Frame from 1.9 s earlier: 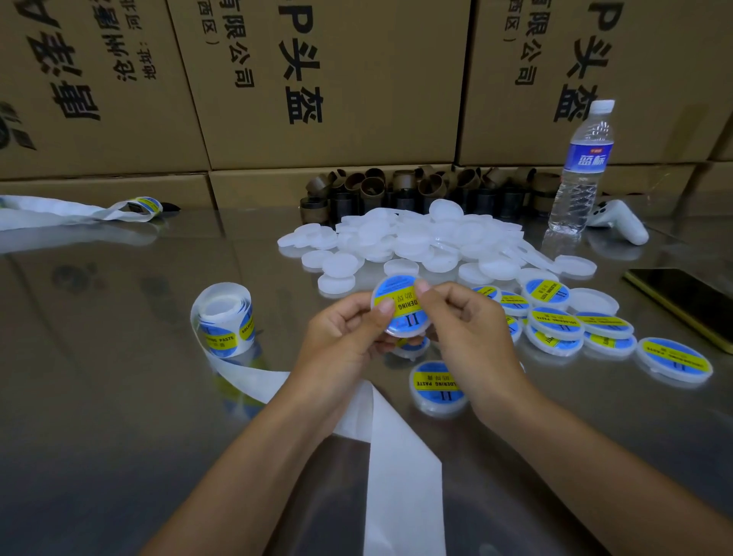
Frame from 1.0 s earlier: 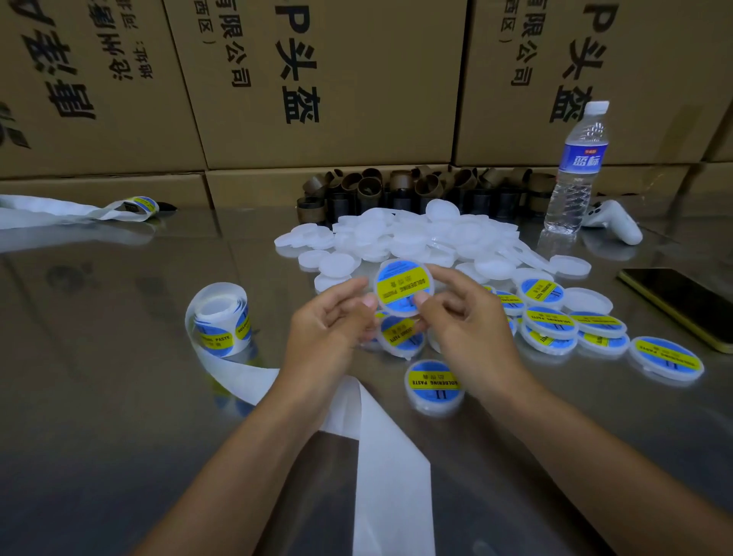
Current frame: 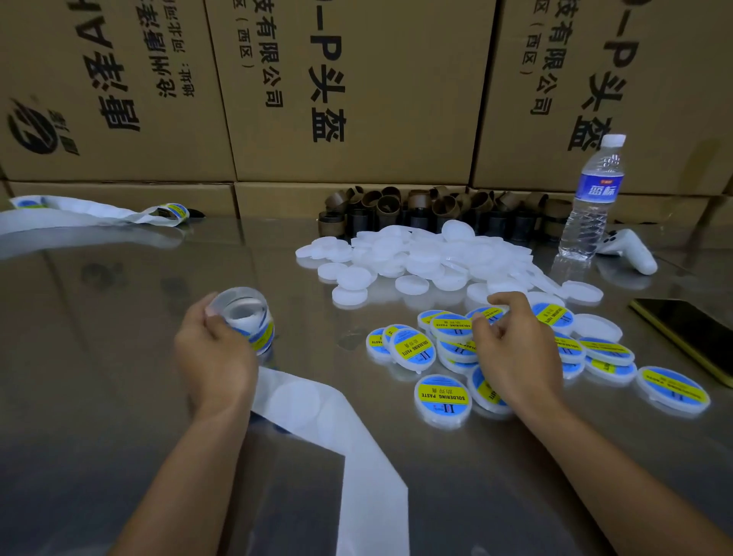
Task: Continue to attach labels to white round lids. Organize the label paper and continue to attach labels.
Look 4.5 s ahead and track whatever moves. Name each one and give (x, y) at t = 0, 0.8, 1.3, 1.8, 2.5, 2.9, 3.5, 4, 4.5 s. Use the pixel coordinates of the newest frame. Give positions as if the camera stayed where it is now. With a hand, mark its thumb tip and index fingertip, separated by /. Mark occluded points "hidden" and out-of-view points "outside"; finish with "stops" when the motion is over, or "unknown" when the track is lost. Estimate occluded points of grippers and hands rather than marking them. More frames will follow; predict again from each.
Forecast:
roll of blue and yellow labels with trailing backing strip: (245, 321) (364, 348) (433, 344) (401, 325) (383, 349) (364, 347) (328, 368) (324, 369) (323, 374)
left hand: (203, 314)/(218, 295) (404, 334)/(375, 273) (370, 307)/(380, 323) (387, 325)/(382, 344) (359, 303)/(378, 306) (332, 288)/(352, 302) (284, 286)/(306, 297) (285, 288)/(298, 292) (273, 289)/(292, 300)
right hand: (480, 311)/(486, 296) (377, 359)/(374, 298) (428, 316)/(401, 326) (417, 316)/(385, 326) (412, 314)/(396, 324) (384, 397)/(361, 402) (450, 482)/(365, 423) (403, 539)/(355, 499) outside/(391, 520)

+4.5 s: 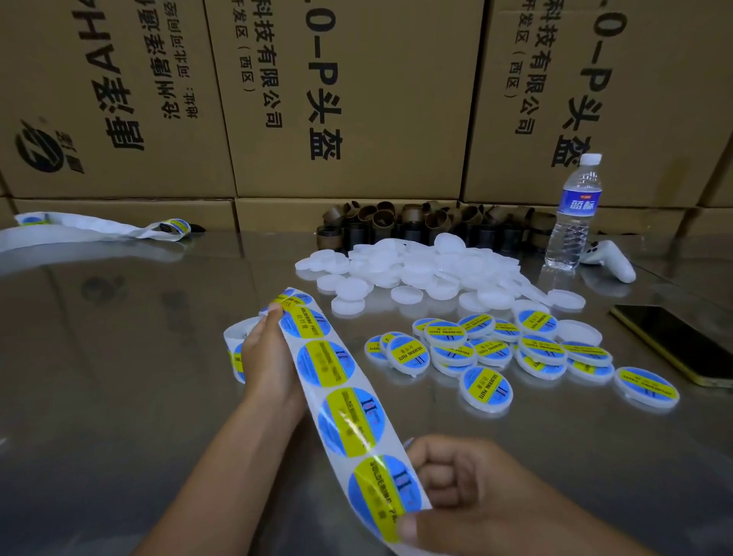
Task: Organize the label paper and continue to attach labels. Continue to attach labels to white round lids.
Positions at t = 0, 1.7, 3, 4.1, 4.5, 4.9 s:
roll of blue and yellow labels with trailing backing strip: (330, 373) hidden (387, 320) (388, 373) (389, 379) (388, 372)
white round lid: hidden hidden hidden (380, 334) (368, 340) (363, 343)

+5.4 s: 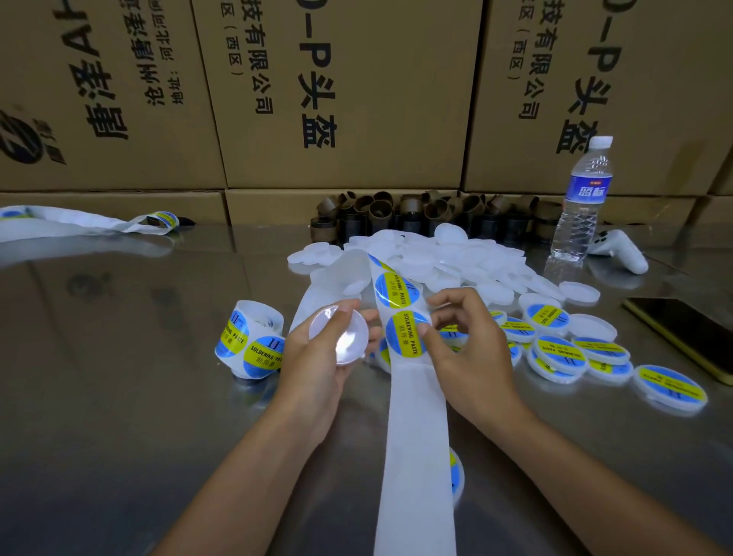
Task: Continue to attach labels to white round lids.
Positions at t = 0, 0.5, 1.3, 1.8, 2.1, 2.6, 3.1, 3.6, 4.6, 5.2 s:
roll of blue and yellow labels with trailing backing strip: (412, 365) (409, 376) (403, 383) (385, 356) (381, 364) (396, 402) stops
white round lid: (339, 335) (355, 345) (354, 348) (340, 338) (342, 338) (355, 336) (371, 353) (375, 359) (378, 358) (383, 360)
round blue and yellow sticker: (408, 334) (402, 344) (399, 355) (453, 317) (421, 242) (409, 265) (396, 314) (376, 343) (378, 355) (381, 359)
round blue and yellow sticker: (396, 290) (389, 298) (391, 301) (380, 306) (383, 320) hidden hidden hidden hidden hidden
left hand: (350, 306)/(361, 302) (380, 313)/(386, 315) (378, 318)/(389, 315) (365, 319)/(372, 318) (366, 320)/(377, 317) (314, 283)/(376, 304) (335, 302)/(397, 318) (336, 303)/(390, 318) (344, 307)/(394, 325) (371, 309)/(401, 323)
right hand: (418, 323)/(427, 307) (403, 326)/(406, 304) (395, 328)/(402, 328) (442, 320)/(440, 315) (385, 346)/(404, 269) (388, 336)/(398, 270) (413, 296)/(409, 317) (395, 335)/(391, 336) (380, 344)/(394, 345) (385, 343)/(398, 347)

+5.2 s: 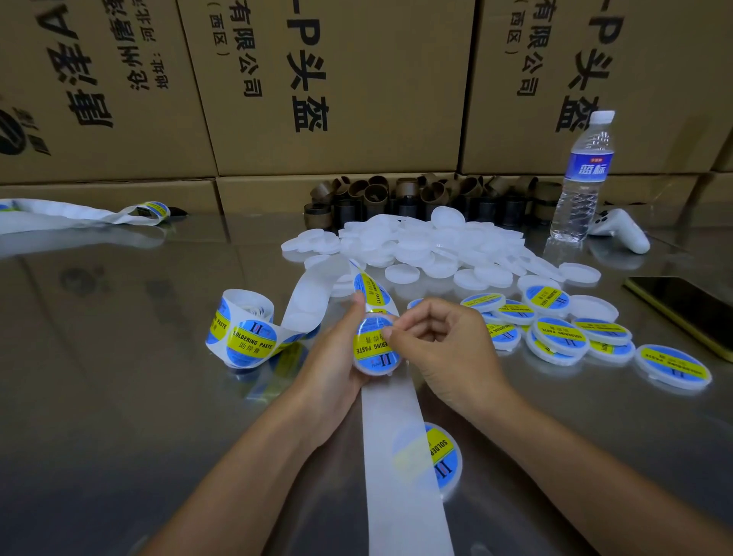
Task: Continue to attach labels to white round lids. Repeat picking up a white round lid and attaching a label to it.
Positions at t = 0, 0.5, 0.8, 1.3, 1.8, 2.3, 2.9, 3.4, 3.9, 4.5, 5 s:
white round lid: (376, 345) (391, 346) (392, 344) (416, 328) (404, 316) (403, 312) (442, 314) (448, 311) stops
white round lid: (592, 308) (592, 308) (592, 308) (592, 308) (592, 308) (592, 308) (592, 308) (582, 308) (574, 307) (450, 292) (387, 333)
left hand: (364, 294)/(396, 308) (380, 310)/(405, 319) (387, 307)/(410, 313) (403, 325)/(413, 319) (394, 321)/(406, 314) (376, 301)/(400, 309) (376, 315)/(394, 313) (377, 316)/(393, 311) (379, 319)/(397, 316) (375, 317)/(396, 316) (393, 306)/(401, 316)
right hand: (380, 329)/(392, 333) (385, 313)/(411, 311) (389, 307)/(401, 342) (404, 295)/(408, 314) (399, 312)/(402, 305) (394, 321)/(398, 294) (442, 315)/(449, 293) (584, 295)/(587, 282) (568, 314)/(579, 320) (458, 272)/(443, 273) (400, 313)/(397, 319)

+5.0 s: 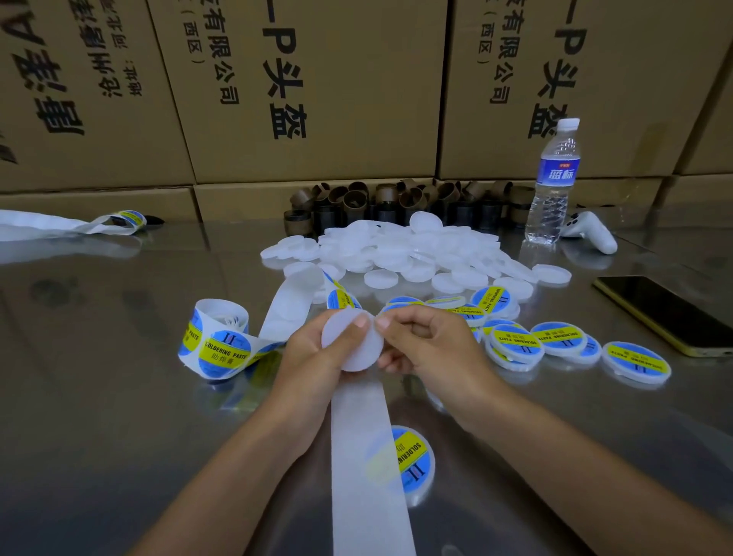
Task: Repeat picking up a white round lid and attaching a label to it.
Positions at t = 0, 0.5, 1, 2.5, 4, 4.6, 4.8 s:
roll of blue and yellow labels with trailing backing strip: (359, 387) (340, 385) (377, 359) (373, 370) (370, 395) stops
white round lid: (352, 339) (324, 337) (321, 330) (334, 349) (325, 338) (346, 351) (344, 349)
round blue and yellow sticker: hidden hidden (374, 319) (371, 338) (377, 265) (345, 341) (348, 348)
left hand: (365, 312)/(376, 321) (333, 314)/(343, 311) (332, 307)/(344, 303) (363, 314)/(369, 317) (328, 304)/(339, 296) (313, 297)/(361, 315) (315, 295)/(362, 313)
right hand: (374, 318)/(371, 325) (364, 339)/(358, 306) (396, 320)/(388, 304) (379, 329)/(380, 321) (364, 321)/(365, 272) (357, 333)/(361, 331) (351, 342)/(359, 340)

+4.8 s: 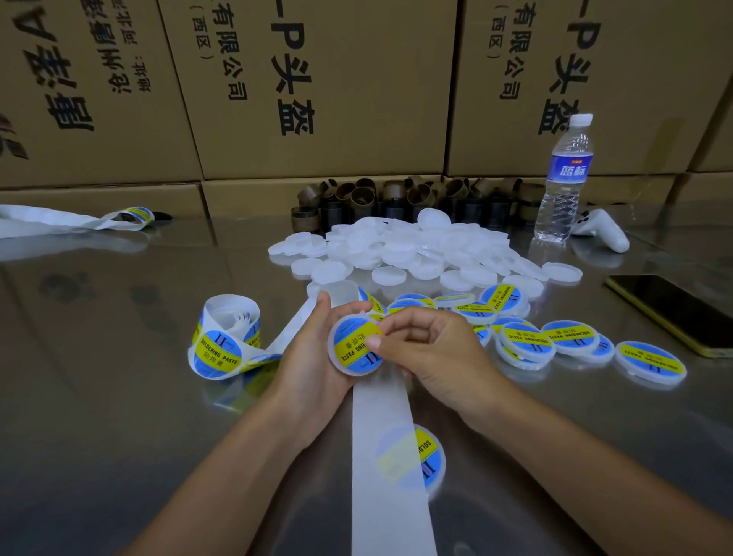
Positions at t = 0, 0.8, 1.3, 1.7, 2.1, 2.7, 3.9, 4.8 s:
white round lid: (356, 345) (363, 345) (365, 346) (369, 347) (371, 349) (374, 346) (384, 317) (438, 306)
left hand: (325, 291)/(371, 310) (335, 293)/(381, 311) (339, 293)/(386, 310) (377, 324)/(397, 314) (378, 324)/(404, 315) (373, 313)/(400, 309) (375, 318)/(386, 311) (354, 311)/(365, 299)
right hand: (361, 339)/(370, 337) (372, 336)/(384, 337) (371, 336)/(384, 338) (375, 337)/(387, 341) (378, 330)/(393, 340) (377, 316)/(384, 340) (388, 312)/(387, 295) (439, 310)/(447, 288)

